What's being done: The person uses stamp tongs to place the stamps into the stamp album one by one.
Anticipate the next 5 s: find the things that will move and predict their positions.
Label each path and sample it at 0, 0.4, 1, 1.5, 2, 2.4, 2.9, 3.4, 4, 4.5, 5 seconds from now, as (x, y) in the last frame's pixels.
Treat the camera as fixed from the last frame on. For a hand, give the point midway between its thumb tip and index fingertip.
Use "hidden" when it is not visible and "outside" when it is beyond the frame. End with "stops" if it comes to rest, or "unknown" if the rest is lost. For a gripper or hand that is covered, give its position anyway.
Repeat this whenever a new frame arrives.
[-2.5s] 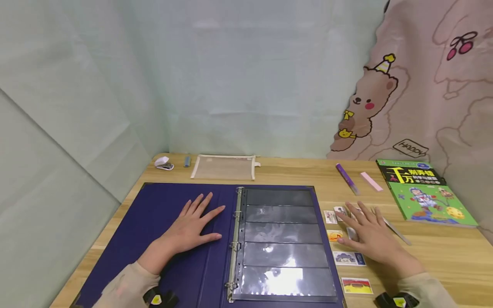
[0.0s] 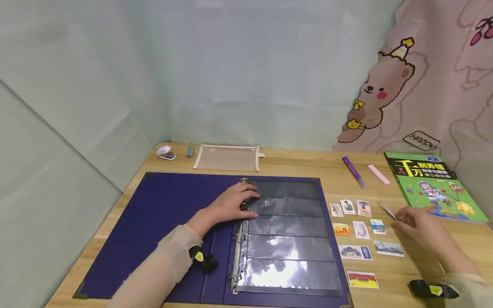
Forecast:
metal stamp tongs: (390, 213) (391, 213) (391, 212) (394, 206) (392, 206) (395, 205) (390, 206) (376, 204) (361, 206) stops
right hand: (386, 223) (387, 220) (387, 219) (392, 214) (390, 209) (392, 209) (387, 207) (370, 205) (357, 206) stops

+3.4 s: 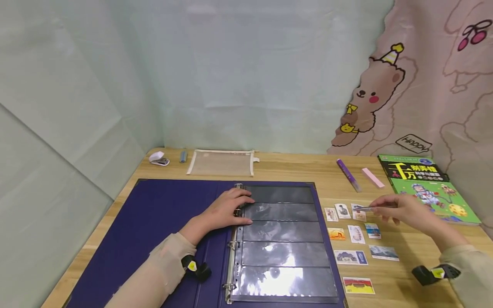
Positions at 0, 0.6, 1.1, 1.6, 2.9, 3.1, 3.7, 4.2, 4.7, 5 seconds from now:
metal stamp tongs: (370, 209) (355, 211) (355, 211) (353, 211) (356, 211) (355, 209) (341, 206) (327, 202) (318, 198) (312, 194)
white stamp with reddish figure: (331, 214) (331, 214) (331, 214) (331, 214) (332, 210) (332, 208) (317, 203) (304, 200) (296, 197) (289, 194)
right hand: (365, 209) (352, 210) (352, 210) (348, 211) (353, 211) (353, 211) (339, 207) (325, 204) (315, 200) (308, 197)

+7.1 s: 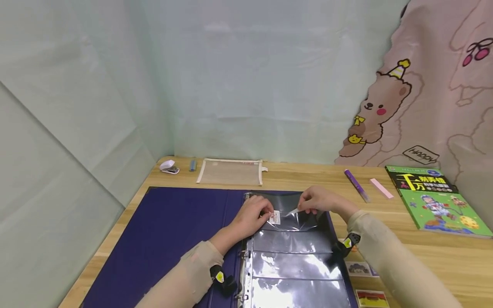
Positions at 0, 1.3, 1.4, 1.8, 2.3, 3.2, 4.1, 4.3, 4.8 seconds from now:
metal stamp tongs: (294, 211) (288, 209) (288, 210) (289, 209) (303, 198) (347, 196) (371, 210) (375, 212) (379, 218)
right hand: (292, 211) (284, 208) (284, 209) (286, 208) (299, 198) (344, 197) (368, 210) (372, 212) (377, 217)

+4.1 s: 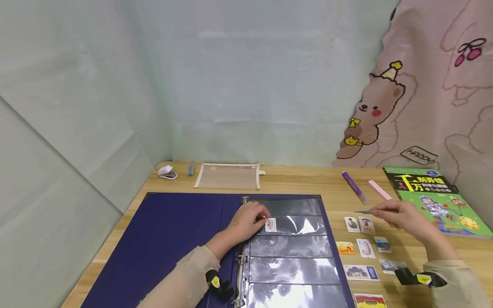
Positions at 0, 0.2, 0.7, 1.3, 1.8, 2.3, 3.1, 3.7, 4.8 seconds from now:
metal stamp tongs: (368, 212) (372, 214) (377, 219) (375, 223) (373, 223) (372, 223) (371, 212) (358, 207) (322, 203)
white stamp with dark portrait: (352, 224) (352, 224) (352, 224) (352, 224) (352, 224) (350, 223) (348, 213) (335, 209) (301, 205)
right hand: (365, 212) (369, 214) (374, 219) (372, 222) (369, 224) (367, 224) (369, 212) (356, 209) (318, 206)

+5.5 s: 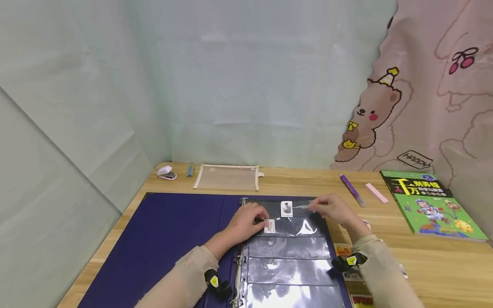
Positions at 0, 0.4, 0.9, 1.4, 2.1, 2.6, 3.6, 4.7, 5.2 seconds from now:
metal stamp tongs: (307, 206) (304, 210) (302, 214) (303, 214) (301, 209) (297, 213) (296, 215) (308, 203) (322, 205)
white stamp with dark portrait: (287, 209) (284, 212) (283, 219) (284, 221) (284, 221) (283, 223) (281, 226) stops
right hand: (302, 209) (299, 212) (298, 216) (301, 216) (297, 211) (293, 214) (292, 216) (305, 206) (320, 206)

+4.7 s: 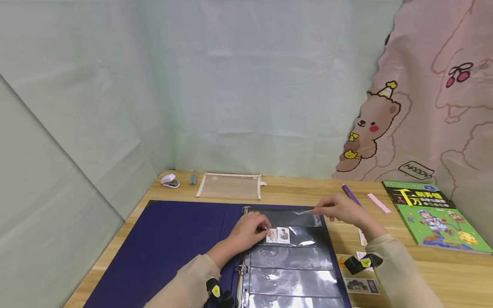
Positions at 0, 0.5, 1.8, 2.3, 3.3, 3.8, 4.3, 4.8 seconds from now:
metal stamp tongs: (310, 211) (324, 213) (375, 231) (387, 235) (395, 242) (391, 242) (393, 240) (392, 235)
right hand: (307, 214) (322, 214) (373, 232) (384, 235) (392, 244) (388, 243) (388, 240) (391, 235)

